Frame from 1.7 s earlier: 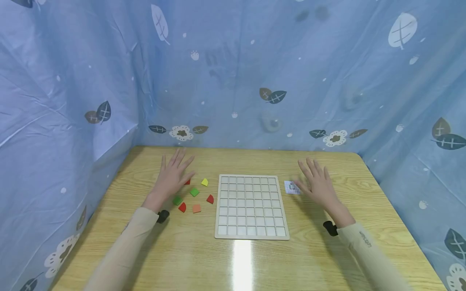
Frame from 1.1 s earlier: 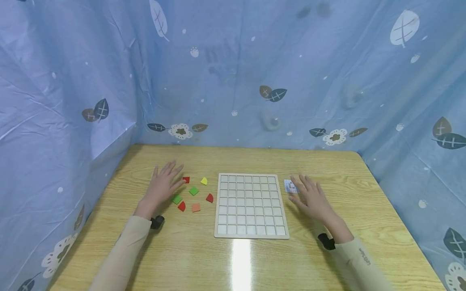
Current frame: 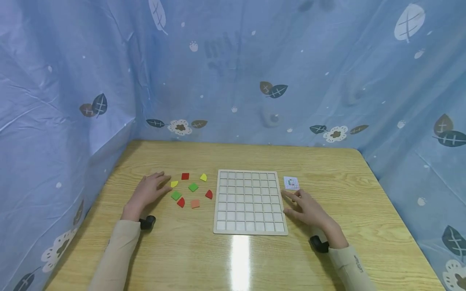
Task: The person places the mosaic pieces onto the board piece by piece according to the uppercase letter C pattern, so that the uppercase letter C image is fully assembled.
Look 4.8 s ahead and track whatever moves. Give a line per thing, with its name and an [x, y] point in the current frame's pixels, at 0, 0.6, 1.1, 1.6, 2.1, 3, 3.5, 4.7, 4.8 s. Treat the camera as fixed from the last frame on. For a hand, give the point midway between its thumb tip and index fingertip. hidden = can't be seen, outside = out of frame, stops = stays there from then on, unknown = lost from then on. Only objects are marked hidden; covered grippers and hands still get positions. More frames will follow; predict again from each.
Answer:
yellow quarter-circle mosaic piece: [174, 184] [174, 184] [177, 183] [186, 183] [198, 183] [217, 185] [226, 185] [235, 184] [235, 184]
left hand: [170, 183] [173, 185] [176, 185] [184, 184] [197, 183] [217, 185] [226, 185] [237, 184] [238, 185]

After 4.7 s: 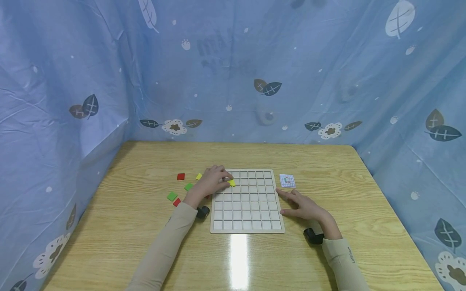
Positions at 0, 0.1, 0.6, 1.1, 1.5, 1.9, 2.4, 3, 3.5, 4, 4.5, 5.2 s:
left hand: [233, 183] [234, 184] [236, 185] [234, 183] [232, 183] [234, 183] [237, 183] [235, 182] [224, 179] [209, 177] [189, 177] [179, 178]

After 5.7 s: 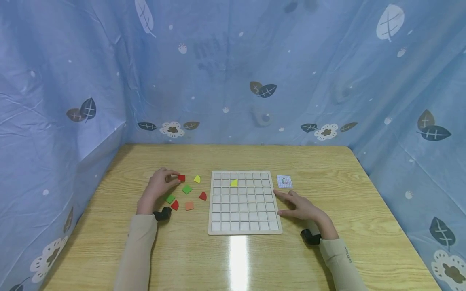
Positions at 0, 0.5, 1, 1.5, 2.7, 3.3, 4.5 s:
red square mosaic piece: [181, 178] [191, 176] [203, 177] [215, 178] [238, 183] stops
left hand: [180, 178] [189, 177] [201, 178] [215, 179] [239, 183] stops

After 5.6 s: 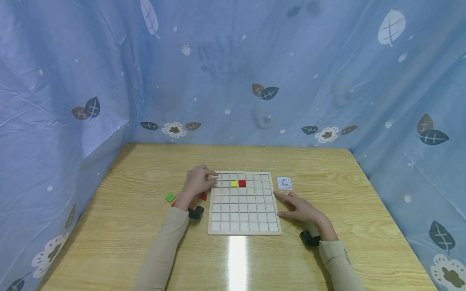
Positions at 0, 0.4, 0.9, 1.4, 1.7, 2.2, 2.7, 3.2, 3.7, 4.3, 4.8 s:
yellow quarter-circle mosaic piece: hidden hidden [198, 179] [199, 180] [200, 179] [206, 180] [215, 181] [225, 181] [234, 181] [244, 184] [249, 184]
left hand: [219, 179] [206, 178] [197, 178] [198, 179] [199, 179] [205, 180] [215, 182] [225, 182] [234, 182] [244, 184] [249, 184]

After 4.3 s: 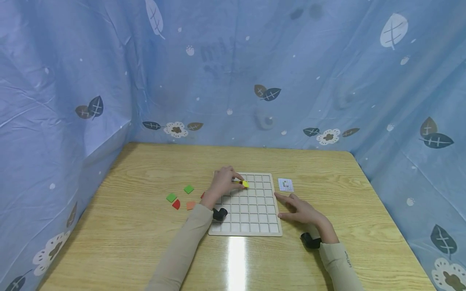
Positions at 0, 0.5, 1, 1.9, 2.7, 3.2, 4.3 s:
left hand: [245, 185] [250, 185] [251, 185] [249, 185] [238, 186] [224, 186] [198, 190]

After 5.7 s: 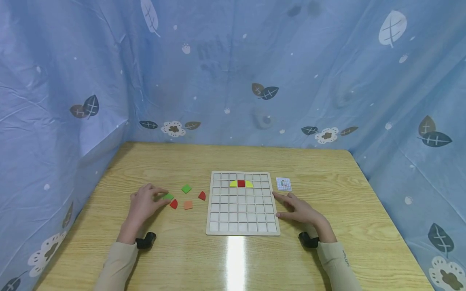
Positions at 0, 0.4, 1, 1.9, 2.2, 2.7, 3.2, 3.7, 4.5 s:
green square mosaic piece: [169, 197] [169, 197] [177, 195] [195, 194] [203, 192] [215, 191] [225, 190] [231, 190] [233, 192]
left hand: [168, 198] [166, 199] [175, 197] [195, 195] [203, 194] [214, 193] [226, 191] [232, 191] [235, 193]

